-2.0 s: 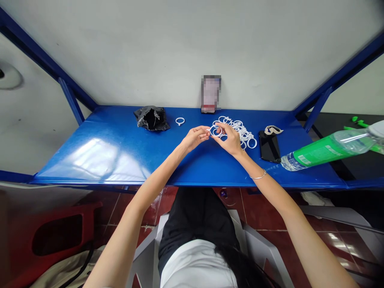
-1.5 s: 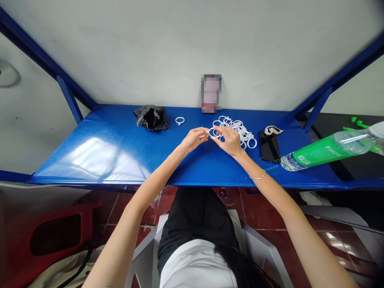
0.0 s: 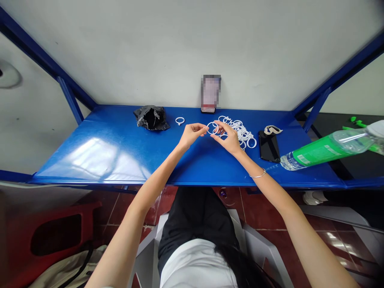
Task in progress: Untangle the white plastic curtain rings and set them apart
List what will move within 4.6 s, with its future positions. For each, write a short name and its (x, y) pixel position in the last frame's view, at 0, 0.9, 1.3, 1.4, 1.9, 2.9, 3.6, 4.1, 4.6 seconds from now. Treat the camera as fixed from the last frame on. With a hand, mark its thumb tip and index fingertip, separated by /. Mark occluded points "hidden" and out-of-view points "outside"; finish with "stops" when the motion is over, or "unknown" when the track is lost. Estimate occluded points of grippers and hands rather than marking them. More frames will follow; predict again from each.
left hand: (212, 128)/(208, 130) (212, 125)/(213, 129) (211, 126)/(210, 128) (210, 125)/(209, 127) (210, 125)/(209, 127) (214, 135)/(212, 123) stops
right hand: (211, 134)/(212, 122) (210, 136)/(209, 125) (211, 134)/(211, 124) (213, 132)/(212, 125) (216, 130)/(215, 131) (216, 132)/(216, 134) (216, 132)/(215, 133) stops

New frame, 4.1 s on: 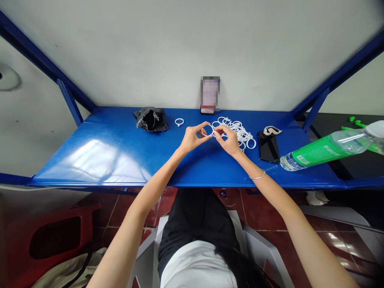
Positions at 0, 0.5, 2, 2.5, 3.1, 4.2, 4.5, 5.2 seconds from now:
left hand: (214, 135)/(211, 125) (215, 135)/(212, 125) (213, 135)/(210, 124) (214, 135)/(216, 127) (214, 137)/(214, 131) (213, 131)/(212, 139) (210, 128)/(210, 131) (208, 132)/(208, 129)

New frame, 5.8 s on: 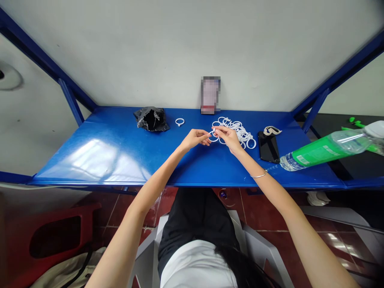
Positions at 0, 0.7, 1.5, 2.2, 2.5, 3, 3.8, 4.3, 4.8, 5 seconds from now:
white plastic curtain ring: (214, 136) (211, 134) (210, 134) (213, 132) (213, 131) (211, 128) (208, 135) stops
left hand: (214, 134)/(212, 138) (213, 133)/(211, 133) (210, 133)/(208, 132) (215, 134)/(210, 139) (215, 134)/(212, 137) (212, 132)/(209, 135) (205, 136)/(204, 140) stops
right hand: (214, 130)/(211, 129) (213, 132)/(211, 131) (210, 136)/(206, 133) (213, 135)/(208, 130) (212, 134)/(207, 131) (218, 129)/(215, 123) (213, 139)/(209, 137) (213, 140)/(210, 138) (213, 139)/(208, 131) (212, 139)/(208, 130)

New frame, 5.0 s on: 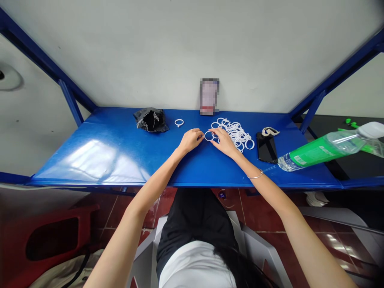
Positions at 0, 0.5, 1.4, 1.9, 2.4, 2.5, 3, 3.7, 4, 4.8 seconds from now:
white plastic curtain ring: (209, 136) (212, 133) (211, 128) (210, 129) (211, 131) stops
left hand: (203, 137)/(204, 137) (209, 133)/(207, 136) (209, 133)/(208, 137) (206, 134)/(207, 137) (207, 135)/(207, 136) (207, 135)/(207, 137) (208, 135)/(206, 137) (210, 135)/(206, 136) (211, 134)/(207, 137) (208, 141)/(213, 138)
right hand: (211, 140)/(207, 131) (213, 132)/(209, 128) stops

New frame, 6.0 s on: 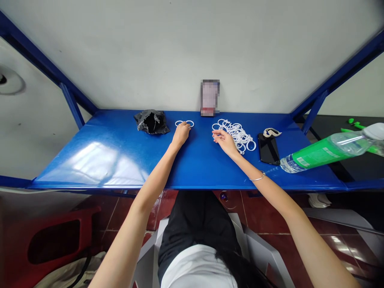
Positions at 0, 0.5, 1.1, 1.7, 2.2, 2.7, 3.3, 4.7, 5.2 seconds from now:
white plastic curtain ring: hidden (217, 135) (217, 136) (213, 138) (209, 137) (206, 135) (207, 136) stops
left hand: (189, 128)/(191, 128) (191, 128)/(192, 125) (202, 137)/(205, 136) (209, 139)/(211, 133) (210, 135)/(207, 140) (206, 128)/(202, 138) (210, 133)/(207, 138) (216, 139)/(210, 141) (216, 139)/(211, 140)
right hand: (214, 135)/(211, 133) (217, 137)/(214, 133) (217, 139)/(215, 141) (212, 138)/(211, 140) (212, 138)/(209, 135) (211, 137)/(208, 135) (213, 137)/(212, 140) stops

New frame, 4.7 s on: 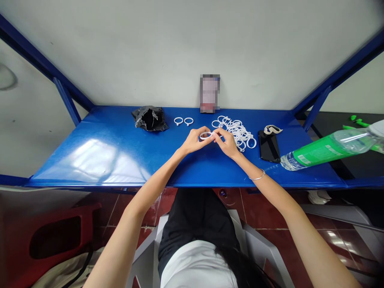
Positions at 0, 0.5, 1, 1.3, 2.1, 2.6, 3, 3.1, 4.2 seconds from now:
left hand: (216, 136)/(210, 138) (216, 137)/(211, 137) (217, 136)/(211, 137) (214, 132)/(213, 134) (207, 124)/(207, 133) (211, 130)/(210, 132) (213, 138)/(211, 131) (212, 140)/(210, 132) (208, 140)/(204, 127)

